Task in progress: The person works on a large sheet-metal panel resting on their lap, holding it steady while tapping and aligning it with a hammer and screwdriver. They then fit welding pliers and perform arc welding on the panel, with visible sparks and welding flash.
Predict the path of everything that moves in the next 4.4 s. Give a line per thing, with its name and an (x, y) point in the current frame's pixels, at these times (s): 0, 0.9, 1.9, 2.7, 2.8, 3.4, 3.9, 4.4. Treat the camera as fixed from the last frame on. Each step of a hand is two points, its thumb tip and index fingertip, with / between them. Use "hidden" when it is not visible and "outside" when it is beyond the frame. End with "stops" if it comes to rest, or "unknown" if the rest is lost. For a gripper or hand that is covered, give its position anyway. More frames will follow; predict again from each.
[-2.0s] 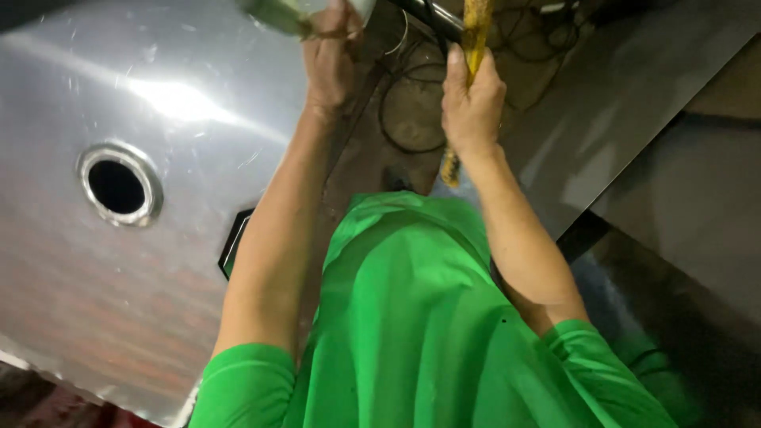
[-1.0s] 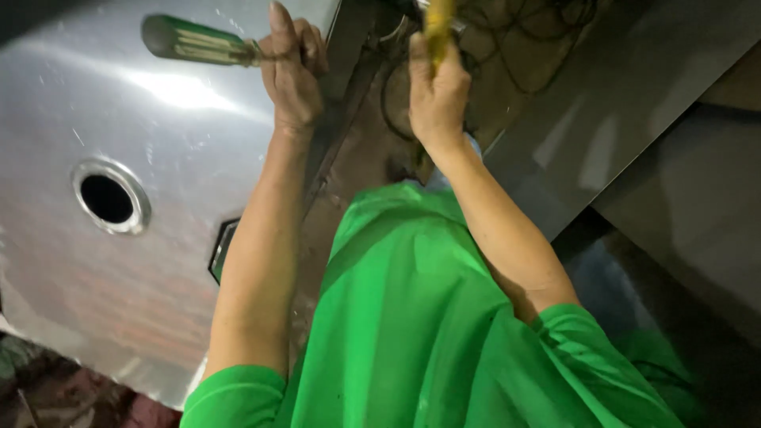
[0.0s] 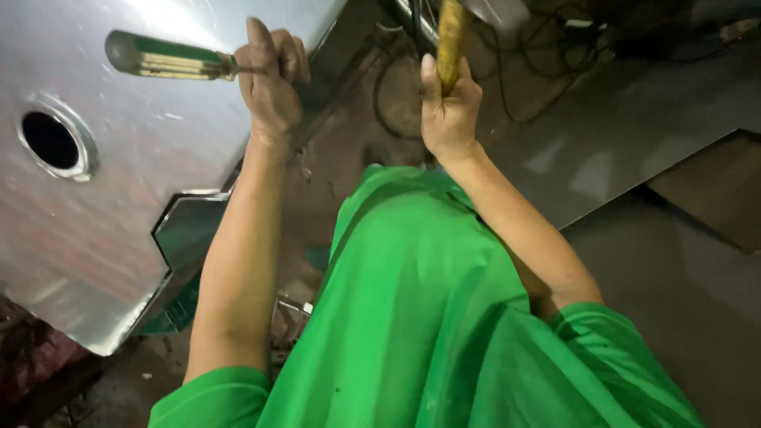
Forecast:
green-handled screwdriver: (184, 61) (204, 51) (241, 27) (233, 14) (239, 17) (232, 21) (215, 16) (223, 19)
yellow-handled hammer: (448, 65) (423, 56) (418, 70) (405, 56) (425, 58) (421, 55) (422, 45) (416, 34)
left hand: (246, 25)/(282, 78) (250, 29)/(287, 77) (271, 17)/(289, 58) (268, 6)/(286, 56) (263, 1)/(285, 48) (262, 5)/(283, 47) outside/(273, 49) (266, 13)/(282, 58)
right hand: (421, 68)/(426, 66) (418, 52)/(423, 71) (421, 58)/(409, 89) (406, 48)/(400, 74) (405, 55)/(399, 69) (407, 59)/(398, 66) (415, 58)/(412, 75) (388, 7)/(401, 14)

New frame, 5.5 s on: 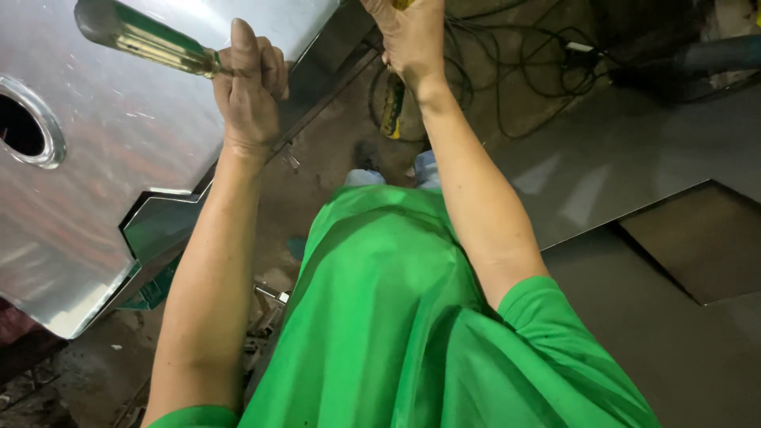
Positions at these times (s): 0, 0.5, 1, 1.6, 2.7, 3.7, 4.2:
green-handled screwdriver: (164, 45) (171, 48) (170, 50) (152, 45) (118, 67) (120, 62) (115, 59)
yellow-handled hammer: (402, 30) (402, 47) (418, 92) (359, 88) (302, 78) stops
black welding electrode holder: hidden hidden hidden hidden outside (398, 101) (395, 99)
left hand: (233, 33)/(259, 89) (233, 33)/(266, 86) (224, 40)/(254, 88) (207, 48)/(249, 66) (188, 30)/(232, 86) stops
right hand: outside outside/(376, 5) (381, 89)/(387, 84) (339, 96)/(355, 91) outside (386, 135)/(402, 140) (384, 134)/(400, 137)

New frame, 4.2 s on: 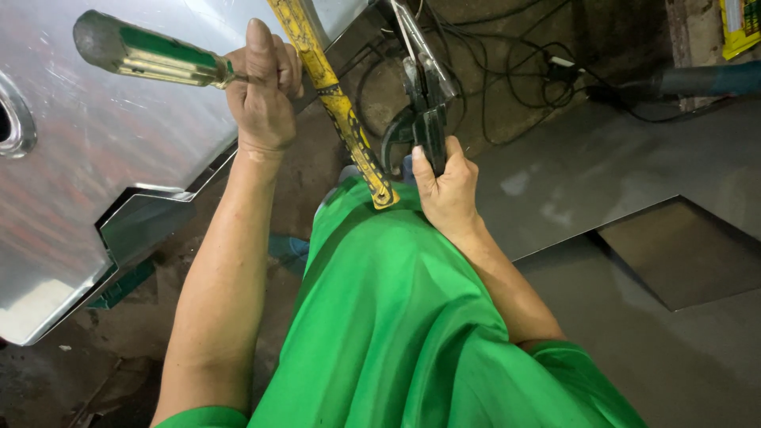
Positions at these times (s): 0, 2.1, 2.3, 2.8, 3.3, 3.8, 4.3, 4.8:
green-handled screwdriver: (167, 58) (212, 56) (229, 61) (234, 31) hidden hidden hidden (313, 190)
yellow-handled hammer: (329, 86) (329, 86) (329, 86) (398, 136) (391, 87) (388, 76) (379, 87) (382, 128)
left hand: (251, 32)/(277, 89) (251, 39)/(276, 86) (259, 55)/(277, 80) (250, 46)/(258, 40) (253, 24)/(258, 39) (239, 11)/(253, 45) (287, 19)/(292, 27) (325, 114)/(298, 103)

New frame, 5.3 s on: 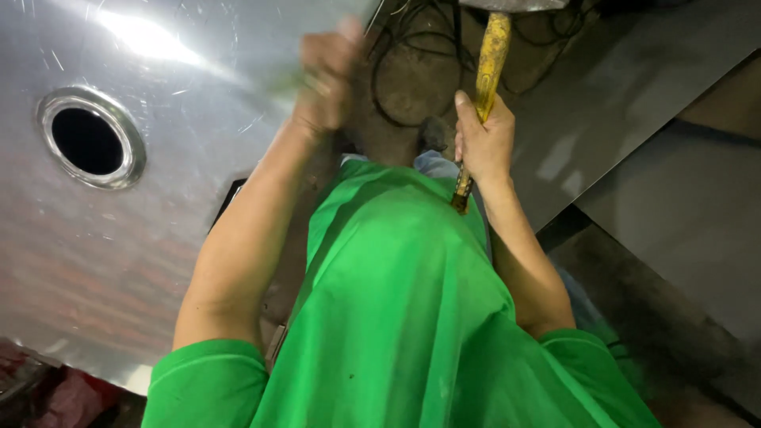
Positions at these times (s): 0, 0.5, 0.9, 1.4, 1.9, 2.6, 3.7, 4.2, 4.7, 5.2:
green-handled screwdriver: (291, 83) (239, 64) (223, 47) (237, 41) (237, 61) (239, 69) (293, 65) (201, 59) stops
yellow-handled hammer: (485, 89) (467, 75) (471, 72) (459, 59) (398, 43) (369, 49) (376, 71) stops
black welding electrode holder: hidden hidden hidden hidden hidden hidden (554, 4) (462, 88) (453, 87) (453, 85)
left hand: (371, 54)/(357, 85) (315, 13)/(326, 70) (319, 21)/(332, 78) (323, 23)/(328, 82) (326, 31)/(331, 87) (324, 32)/(327, 84) (334, 37)/(344, 60) (300, 26)/(318, 68) (312, 21)/(320, 81) (317, 19)/(323, 82)
right hand: (458, 97)/(467, 112) (444, 77)/(451, 83) (448, 60)/(453, 72) (442, 53)/(454, 63) (372, 2)/(386, 15) (352, 31)/outside outside (450, 119)/(458, 110) (442, 115)/(454, 109) (441, 114)/(452, 108)

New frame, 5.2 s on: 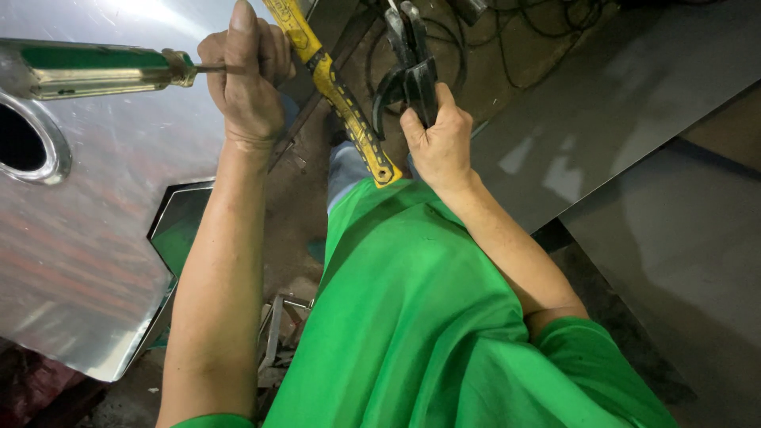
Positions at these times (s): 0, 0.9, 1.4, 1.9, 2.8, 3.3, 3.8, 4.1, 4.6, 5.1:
green-handled screwdriver: (113, 69) (103, 54) (105, 58) (105, 64) (140, 72) (178, 61) (186, 48) (176, 59) stops
yellow-handled hammer: (321, 74) (321, 74) (321, 74) (321, 74) (321, 74) (321, 74) (334, 27) (447, 42) (414, 42) (407, 30)
left hand: (239, 13)/(263, 78) (236, 10)/(256, 76) (237, 13)/(257, 79) (235, 15)/(260, 81) (240, 18)/(270, 82) (241, 3)/(280, 63) (247, 16)/(277, 71) (233, 21)/(269, 77) stops

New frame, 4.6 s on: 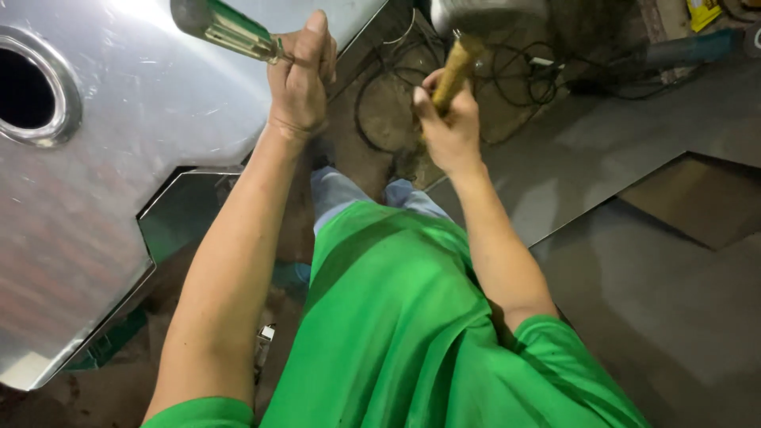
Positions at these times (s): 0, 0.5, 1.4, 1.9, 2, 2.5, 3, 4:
green-handled screwdriver: (238, 32) (241, 34) (220, 31) (241, 34) (238, 37) (246, 43) (335, 122) (418, 59)
yellow-handled hammer: (449, 83) (435, 75) (440, 58) (402, 57) (403, 57) (444, 80) (444, 80) (465, 80)
left hand: (311, 16)/(315, 74) (310, 19)/(317, 76) (308, 13)/(316, 76) (310, 19)/(316, 75) (312, 19)/(318, 76) (312, 22)/(326, 64) (350, 50)/(345, 78) (358, 61)/(330, 70)
right hand: (421, 83)/(435, 83) (417, 72)/(430, 73) (420, 46)/(428, 45) outside/(385, 24) outside/(389, 28) (428, 65)/(431, 62) (424, 60)/(431, 73) (440, 62)/(448, 82)

